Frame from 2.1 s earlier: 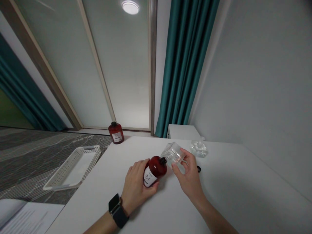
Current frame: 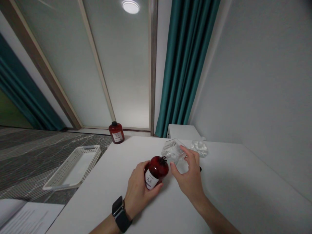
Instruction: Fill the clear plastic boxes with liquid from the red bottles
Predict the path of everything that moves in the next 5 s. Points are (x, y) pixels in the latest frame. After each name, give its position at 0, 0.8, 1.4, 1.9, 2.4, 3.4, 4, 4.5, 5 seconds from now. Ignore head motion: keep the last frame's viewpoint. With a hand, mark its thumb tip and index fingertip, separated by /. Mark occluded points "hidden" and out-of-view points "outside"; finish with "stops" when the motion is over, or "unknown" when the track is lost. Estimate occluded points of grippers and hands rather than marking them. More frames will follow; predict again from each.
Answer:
red bottle with white label: (156, 172) (155, 172) (154, 174) (154, 174) (153, 174) (150, 173) (148, 173) stops
clear square bottle: (174, 151) (173, 151) (172, 151) (172, 151) (171, 150) (168, 149) (167, 148) stops
left hand: (158, 182)/(151, 163) (158, 182)/(151, 163) (158, 183)/(150, 164) (157, 184)/(150, 164) (157, 183)/(149, 164) (155, 182)/(147, 163) (154, 182)/(146, 163) stops
right hand: (173, 161)/(179, 147) (174, 161)/(179, 147) (173, 161)/(179, 146) (172, 161)/(178, 146) (172, 161)/(177, 145) (169, 159)/(174, 143) (168, 159)/(172, 142) stops

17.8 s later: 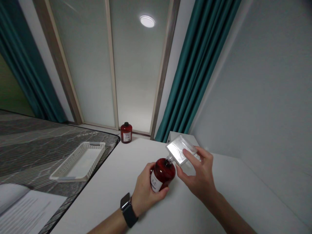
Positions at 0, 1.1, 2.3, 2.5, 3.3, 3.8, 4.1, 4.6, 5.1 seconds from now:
red bottle with white label: (162, 174) (163, 174) (163, 175) (163, 175) (164, 176) (164, 178) (166, 182) (171, 188) (172, 190)
clear square bottle: (180, 151) (181, 152) (180, 151) (180, 152) (180, 154) (180, 155) (176, 155) (164, 150) (163, 152)
left hand: (165, 186)/(159, 164) (165, 186)/(159, 165) (166, 187)/(160, 165) (167, 187)/(160, 165) (166, 189)/(160, 166) (166, 191)/(161, 168) (169, 197)/(164, 172) (173, 207)/(170, 177) (176, 209)/(170, 178)
right hand: (181, 161)/(183, 152) (182, 161)/(183, 152) (182, 160)/(181, 153) (182, 161)/(182, 152) (179, 164)/(183, 150) (181, 161)/(187, 148) (178, 159)/(183, 151) (166, 153)/(169, 145) (166, 154)/(167, 146)

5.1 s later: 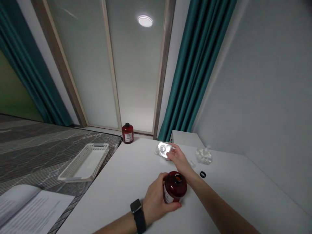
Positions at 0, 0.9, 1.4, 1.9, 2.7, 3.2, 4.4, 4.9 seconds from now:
red bottle with white label: (174, 188) (177, 192) (177, 192) (177, 189) (176, 181) stops
clear square bottle: (164, 151) (181, 157) (188, 161) (184, 157) (182, 150) (180, 154) stops
left hand: (178, 206)/(171, 176) (170, 164)/(172, 144) (165, 158)/(167, 150) (166, 167)/(169, 166) (170, 159)/(168, 147) (174, 161)/(177, 146) (173, 162)/(175, 144) (173, 162)/(175, 143)
right hand: (167, 152)/(168, 145) (185, 166)/(188, 150) (191, 170)/(199, 159) (186, 162)/(194, 154) (185, 156)/(190, 145) (184, 163)/(189, 148) (185, 166)/(191, 149) (186, 166)/(192, 148)

